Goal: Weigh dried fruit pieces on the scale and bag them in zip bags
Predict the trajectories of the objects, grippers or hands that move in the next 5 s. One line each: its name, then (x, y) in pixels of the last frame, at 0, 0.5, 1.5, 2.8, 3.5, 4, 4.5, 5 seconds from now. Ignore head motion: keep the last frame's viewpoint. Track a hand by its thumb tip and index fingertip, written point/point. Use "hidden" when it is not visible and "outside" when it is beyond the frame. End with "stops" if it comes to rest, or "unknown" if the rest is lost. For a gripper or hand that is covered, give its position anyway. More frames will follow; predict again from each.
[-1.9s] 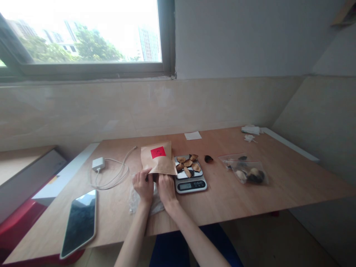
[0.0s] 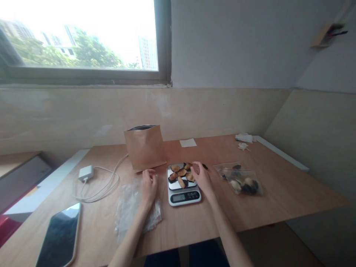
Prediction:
dark dried fruit slice: (205, 167) hidden hidden hidden hidden hidden (204, 167) (198, 168)
left hand: (153, 174)/(154, 173) (155, 176)/(158, 176) (155, 176)/(159, 177) stops
right hand: (192, 167)/(192, 164) (198, 164)/(198, 162) (204, 160)/(203, 163) (208, 161)/(204, 160) (193, 162)/(192, 161) (205, 165)/(201, 159) (203, 167)/(202, 164) (199, 163)/(198, 160)

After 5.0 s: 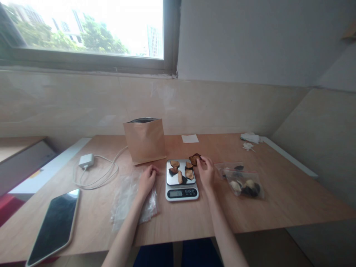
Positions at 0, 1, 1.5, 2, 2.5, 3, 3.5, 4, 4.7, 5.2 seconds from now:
round tan dried fruit slice: (189, 174) (189, 174) (189, 174) (189, 174) (195, 174) (201, 185) stops
dark dried fruit slice: (198, 165) (183, 165) stops
right hand: (199, 160)/(199, 157) (202, 161)/(197, 160) (200, 163)/(196, 162) (198, 163)/(194, 164) (200, 163)/(195, 175) (202, 162)/(198, 159) (198, 168)/(197, 163) (199, 167)/(199, 161) (200, 163)/(199, 163) (198, 162)/(196, 170)

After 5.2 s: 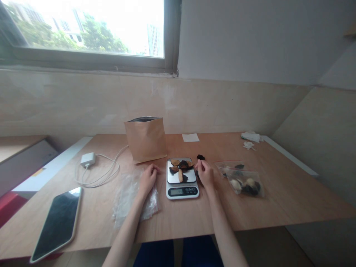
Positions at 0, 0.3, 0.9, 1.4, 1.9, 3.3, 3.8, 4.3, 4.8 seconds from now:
round tan dried fruit slice: (201, 183) (201, 183) (201, 183) (201, 183) (201, 183) (201, 183) (201, 183) (203, 183) (173, 174)
dark brown dried fruit wedge: (174, 170) (174, 170) (174, 170) (174, 170) (174, 170) (170, 174) (155, 168) (152, 168) (155, 169)
left hand: (155, 170)/(158, 171) (155, 170)/(159, 171) (155, 170)/(158, 171) (155, 170)/(158, 171) (157, 168)/(160, 168) (169, 178)/(166, 179) (159, 167)/(155, 164) (156, 165)/(154, 163) (156, 166)/(156, 164)
right hand: (198, 161)/(196, 169) (201, 160)/(198, 169) (189, 165)/(191, 172) (201, 161)/(196, 170) (200, 162)/(195, 171) (219, 160)/(208, 167) (205, 173)/(203, 174) (205, 181)/(203, 182) (173, 176)/(171, 177)

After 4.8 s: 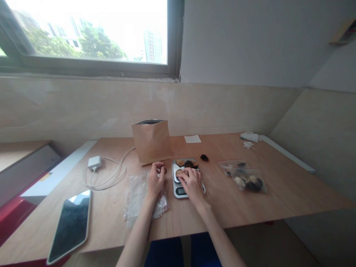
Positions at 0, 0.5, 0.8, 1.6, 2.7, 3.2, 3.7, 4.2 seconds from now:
dark brown dried fruit wedge: (161, 170) (166, 176) (167, 188) hidden hidden hidden hidden hidden
left hand: (163, 167)/(163, 165) (161, 176)/(164, 175) (162, 176)/(165, 176) (158, 173)/(162, 174) (155, 170)/(157, 174) (156, 172)/(160, 172) (179, 161)/(179, 158) (179, 162)/(177, 160)
right hand: (180, 176)/(178, 177) (168, 184)/(167, 171) (169, 181)/(168, 183) (177, 220)/(168, 220) (209, 170)/(207, 163) (204, 161)/(204, 154) (203, 160)/(203, 157) (203, 156)/(206, 153)

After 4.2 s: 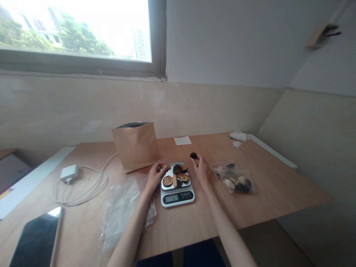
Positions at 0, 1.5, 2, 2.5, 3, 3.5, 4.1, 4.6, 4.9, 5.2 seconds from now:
blackish dried fruit slice: (194, 156) (166, 169) stops
brown dried fruit slice: (184, 168) (184, 168) (184, 168) (184, 168) (184, 168) (184, 168) (187, 164) (194, 164) stops
left hand: (167, 166)/(166, 164) (152, 166)/(154, 163) (162, 173)/(162, 167) (152, 168)/(153, 165) (137, 172)/(132, 171) (135, 172)/(133, 172) (137, 172)/(136, 171) stops
right hand: (193, 159)/(196, 155) (167, 170)/(162, 168) (162, 169)/(156, 163) (193, 164)/(189, 162) (196, 170)/(191, 167) (186, 169)/(187, 167) (188, 165)/(191, 164) (197, 168)/(195, 164) (195, 172)/(190, 170) (195, 172)/(190, 171)

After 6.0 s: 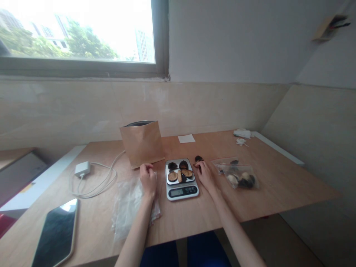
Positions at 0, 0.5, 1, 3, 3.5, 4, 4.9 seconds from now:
brown paper pouch with red label: (142, 144) (142, 144) (143, 144) (150, 166) (151, 167) (151, 165) (143, 152)
left hand: (150, 170)/(152, 169) (149, 155)/(153, 152) (143, 125)/(144, 128) (144, 174)/(146, 169) (148, 176)/(150, 170) (149, 174)/(151, 169) (134, 138)/(135, 134)

